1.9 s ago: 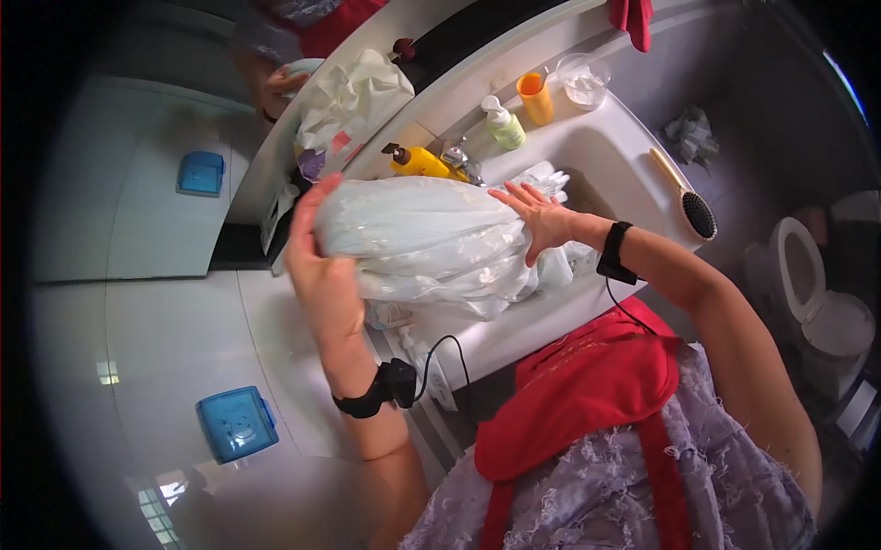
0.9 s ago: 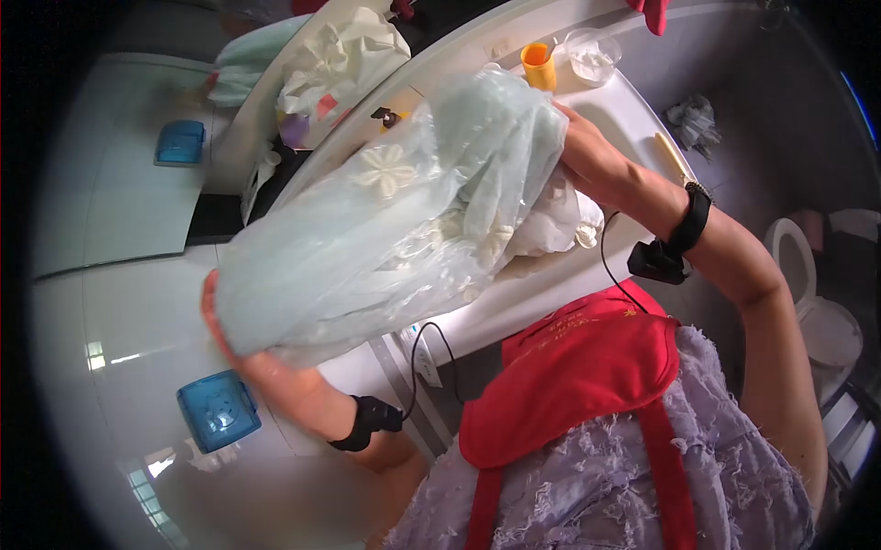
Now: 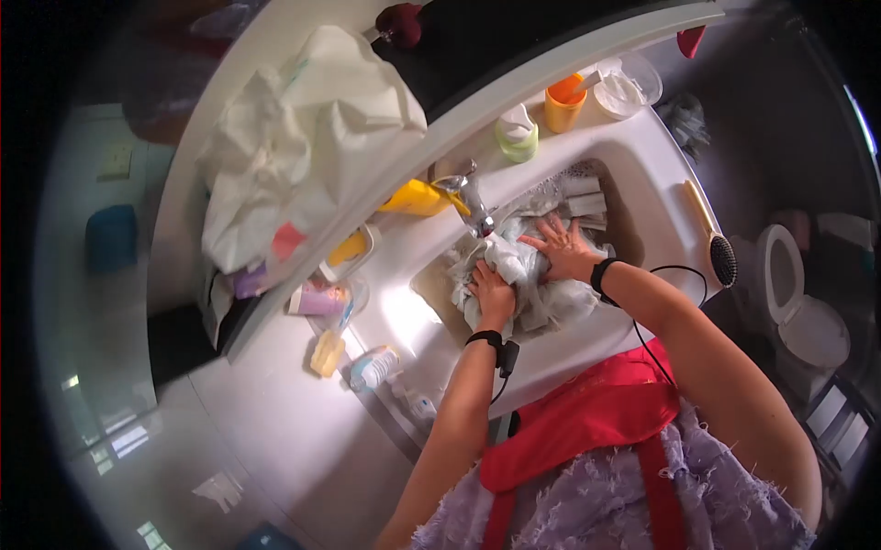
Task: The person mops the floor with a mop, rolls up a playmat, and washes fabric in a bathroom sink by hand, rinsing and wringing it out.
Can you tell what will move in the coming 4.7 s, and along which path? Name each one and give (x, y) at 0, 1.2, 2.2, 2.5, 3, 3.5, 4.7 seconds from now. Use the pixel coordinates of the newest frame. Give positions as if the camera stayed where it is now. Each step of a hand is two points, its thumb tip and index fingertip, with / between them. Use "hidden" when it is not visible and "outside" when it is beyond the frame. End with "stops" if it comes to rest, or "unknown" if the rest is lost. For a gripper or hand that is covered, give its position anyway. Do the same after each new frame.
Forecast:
pale green embroidered sheer fabric: (523, 268) (511, 347) (498, 451) (502, 357) (528, 291) (524, 275) (507, 378)
left hand: (505, 280)/(495, 257) outside (301, 529)/(266, 498) (384, 421)/(352, 400) (499, 315)/(481, 283) (504, 305)/(485, 268) (438, 397)/(407, 366)
right hand: (545, 284)/(524, 237) (567, 329)/(546, 241) (633, 364)/(604, 277) (577, 295)/(564, 236) (562, 332)/(536, 283) (548, 304)/(525, 258) (552, 333)/(493, 282)

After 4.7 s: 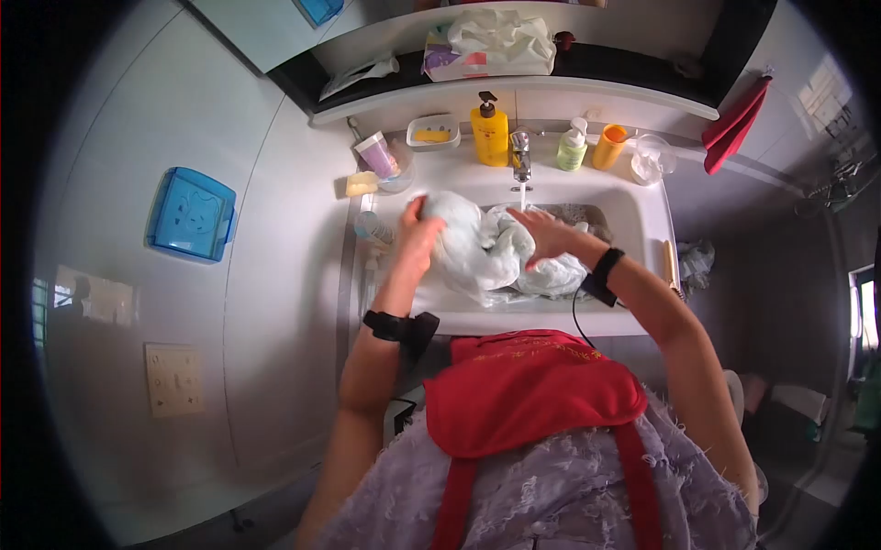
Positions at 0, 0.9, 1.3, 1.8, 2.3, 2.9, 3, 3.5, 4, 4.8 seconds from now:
pale green embroidered sheer fabric: (493, 247) (496, 176) (527, 257) (523, 229) (566, 265) (530, 235) (523, 209) (558, 127) (541, 155) (514, 246)
left hand: (442, 223)/(435, 196) (361, 101)/(381, 78) (443, 203)/(468, 194) (465, 164)/(490, 169) (547, 241)/(560, 168) (441, 211)/(437, 186) (423, 132)/(429, 123) outside (319, 26)/outside (484, 276)/(485, 254)
right hand: (529, 267)/(512, 206) (583, 209)/(580, 194) (572, 257)/(577, 187) (525, 253)/(527, 208) (552, 235)/(545, 192) (613, 285)/(622, 258) (608, 292)/(627, 242) (567, 236)/(599, 185) (615, 200)/(622, 171) (528, 272)/(539, 227)

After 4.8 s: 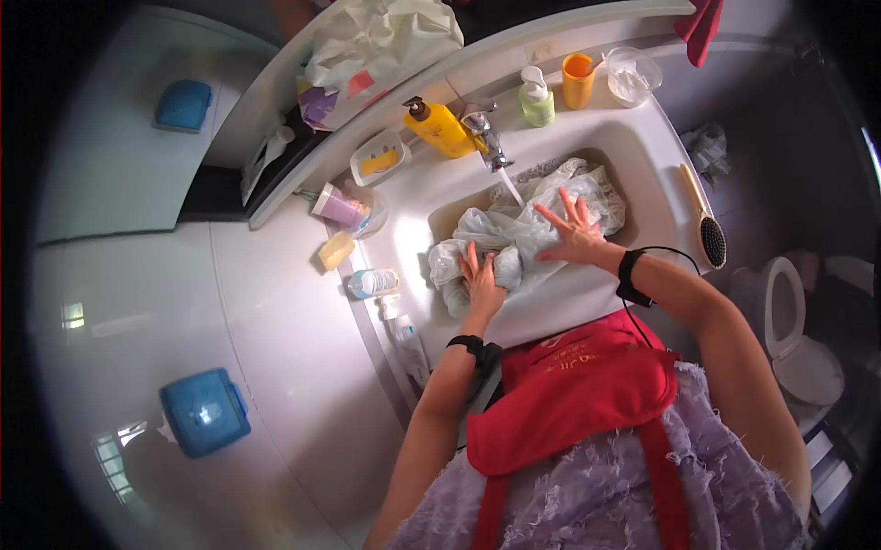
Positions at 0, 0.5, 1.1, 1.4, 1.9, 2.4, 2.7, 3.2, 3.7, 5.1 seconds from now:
pale green embroidered sheer fabric: (520, 236) (519, 220) (517, 226) (461, 225) (454, 180) (487, 207) (510, 219) (527, 225) (529, 228) (517, 239)
left hand: (502, 278)/(494, 255) (508, 237)/(501, 215) (467, 213)/(455, 193) (347, 224)/(350, 191) (189, 270)/(217, 184) (239, 327)/(245, 279) (382, 259)/(394, 241) (513, 258)/(503, 226) (521, 240)/(510, 217) (415, 240)/(430, 219)
right hand: (545, 262)/(537, 207) (532, 244)/(536, 210) (556, 255)/(539, 191) (560, 255)/(542, 179) (589, 184)/(583, 146) (631, 137)/(616, 104) (610, 168)/(603, 158) (568, 259)/(540, 207) (551, 239)/(539, 211) (588, 212)/(571, 211)

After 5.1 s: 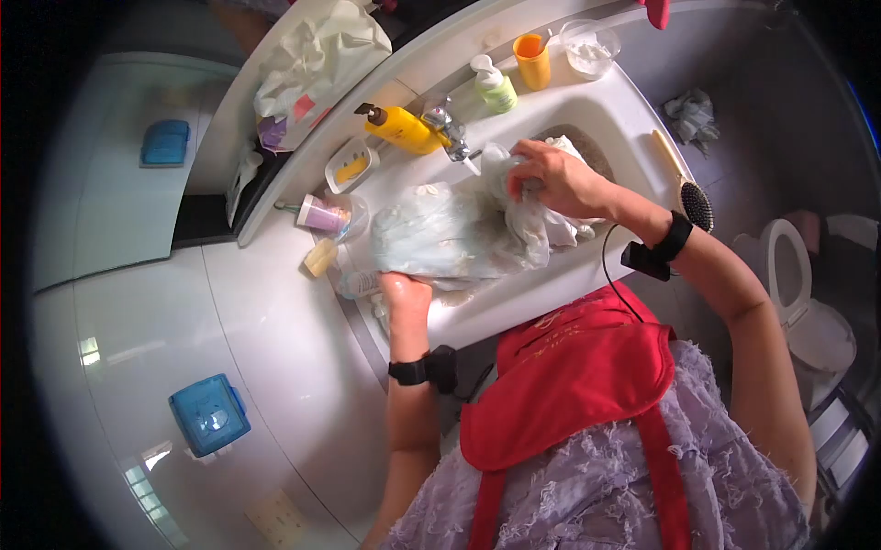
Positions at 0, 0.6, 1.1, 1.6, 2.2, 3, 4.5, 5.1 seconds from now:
pale green embroidered sheer fabric: (475, 227) (504, 206) (506, 205) (480, 219) (408, 203) (371, 126) (505, 212) (473, 239)
left hand: (380, 240)/(395, 218) (514, 244)/(490, 213) (503, 235)/(495, 222) (415, 239)/(412, 227) (213, 219)/(240, 166) unknown
right hand: (542, 191)/(523, 193) (530, 243)/(503, 197) (523, 217)/(514, 187) (466, 134)/(434, 99) (578, 219)/(537, 145) (507, 258)/(480, 135) (493, 161)/(483, 137) (485, 204)/(468, 134)

